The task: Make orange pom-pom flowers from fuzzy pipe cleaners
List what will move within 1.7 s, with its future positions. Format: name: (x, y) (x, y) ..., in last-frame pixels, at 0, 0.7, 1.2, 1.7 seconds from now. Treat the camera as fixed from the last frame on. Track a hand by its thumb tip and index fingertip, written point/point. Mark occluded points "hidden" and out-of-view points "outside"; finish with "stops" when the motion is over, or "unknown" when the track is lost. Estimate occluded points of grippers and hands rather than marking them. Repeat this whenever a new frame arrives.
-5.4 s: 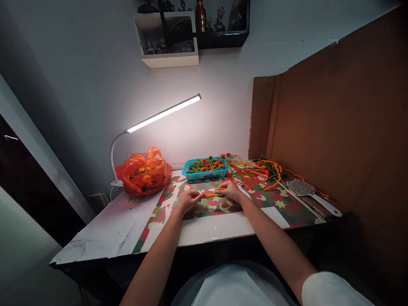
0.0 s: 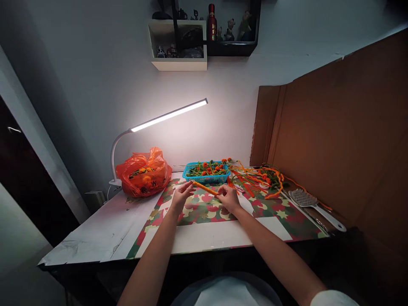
left hand: (191, 185)/(192, 181) (201, 189)/(202, 192) (207, 193)/(207, 196) (197, 186)/(198, 188)
right hand: (215, 196)/(218, 195) (208, 202)/(212, 196) (208, 200)/(213, 196) (206, 198)/(211, 195)

